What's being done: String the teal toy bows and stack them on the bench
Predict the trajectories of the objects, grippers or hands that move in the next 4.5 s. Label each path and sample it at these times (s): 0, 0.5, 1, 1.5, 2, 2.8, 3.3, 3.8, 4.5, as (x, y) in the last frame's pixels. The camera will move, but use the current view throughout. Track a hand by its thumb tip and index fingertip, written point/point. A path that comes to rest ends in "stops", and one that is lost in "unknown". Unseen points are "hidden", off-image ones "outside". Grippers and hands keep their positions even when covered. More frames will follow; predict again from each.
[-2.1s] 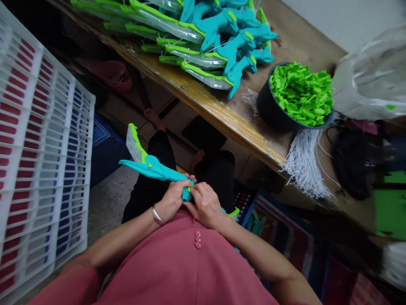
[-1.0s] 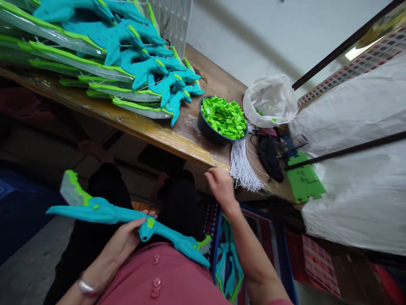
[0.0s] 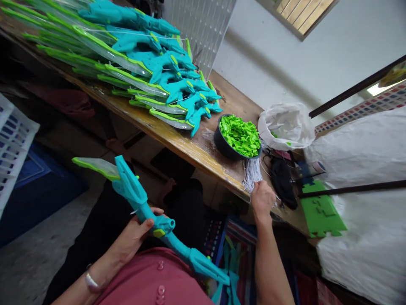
teal toy bow with green tips: (162, 227) (164, 232) (167, 232) (158, 241) (180, 226) (137, 215) (132, 227) (130, 228) (128, 228)
white string: (255, 185) (176, 199) (166, 198) (189, 196) (221, 194) (211, 213) (202, 216) (199, 217) (198, 217)
small green plastic cap: (159, 232) (160, 238) (165, 237) (154, 249) hidden hidden hidden hidden hidden
left hand: (156, 218)/(160, 212) (158, 222)/(168, 217) (163, 223)/(170, 220) (153, 235)/(161, 227) (169, 214)/(171, 210) (137, 215)/(143, 207) (130, 227)/(144, 215) stops
right hand: (253, 183)/(250, 186) (179, 243)/(186, 250) (176, 198)/(169, 197) (225, 164)/(222, 162) (287, 178)/(280, 176) (262, 194)/(256, 193) (221, 189)/(218, 193) (217, 189)/(214, 194) (217, 189)/(214, 194)

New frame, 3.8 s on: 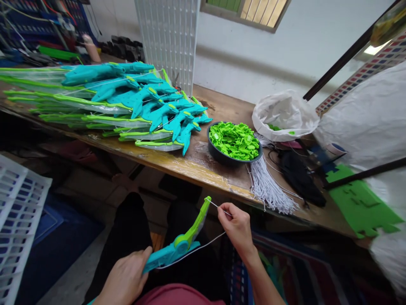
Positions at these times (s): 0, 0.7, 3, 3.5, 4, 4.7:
teal toy bow with green tips: (140, 269) (138, 271) outside outside outside outside
white string: (209, 242) (208, 242) hidden outside outside outside
left hand: (139, 268)/(152, 250) (139, 268)/(152, 251) outside/(59, 301) outside outside outside

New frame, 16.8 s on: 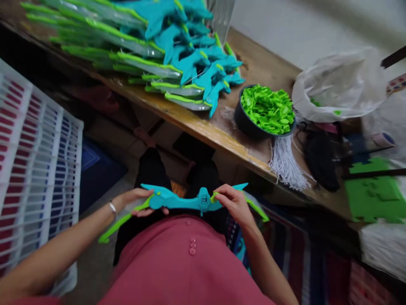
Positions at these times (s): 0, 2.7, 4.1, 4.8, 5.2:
teal toy bow with green tips: (202, 202) (195, 203) (192, 198) stops
left hand: (155, 191)/(162, 210) (188, 216)/(183, 216) (196, 200)/(194, 191) (197, 204)/(195, 195) (201, 201)/(192, 198)
right hand: (215, 194)/(214, 196) (264, 100)/(263, 107) (199, 203)/(199, 203) (198, 207)/(193, 204) (199, 208)/(194, 201)

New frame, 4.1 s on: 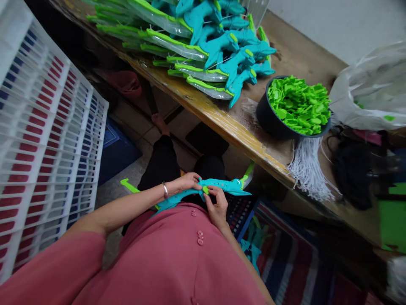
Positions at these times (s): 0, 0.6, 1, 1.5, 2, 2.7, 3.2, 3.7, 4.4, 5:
teal toy bow with green tips: (199, 187) (198, 189) (199, 188) (199, 189) (196, 194) (197, 200) (193, 196) (194, 196) (182, 192) (181, 194)
white string: hidden hidden hidden hidden hidden (238, 169) (236, 185) (236, 201) (253, 219) (261, 177)
small green plastic cap: (206, 190) (205, 192) (204, 192) (201, 195) (197, 198) hidden hidden hidden (182, 198) (180, 199)
left hand: (203, 190)/(202, 181) (204, 194)/(203, 185) (208, 192)/(199, 188) (205, 191)/(198, 188) (198, 196)/(196, 189) (226, 178)/(227, 182) (217, 209)/(224, 209) (205, 201)/(210, 198) (180, 192)/(181, 185) (175, 192)/(177, 186)
right hand: (206, 193)/(206, 193) (204, 197)/(200, 193) (205, 198)/(201, 191) (208, 199)/(202, 191) (288, 162)/(289, 165) (216, 205)/(218, 209) (242, 185)/(235, 179) (286, 179)/(272, 177) (281, 189)/(274, 185) (263, 176)/(258, 177)

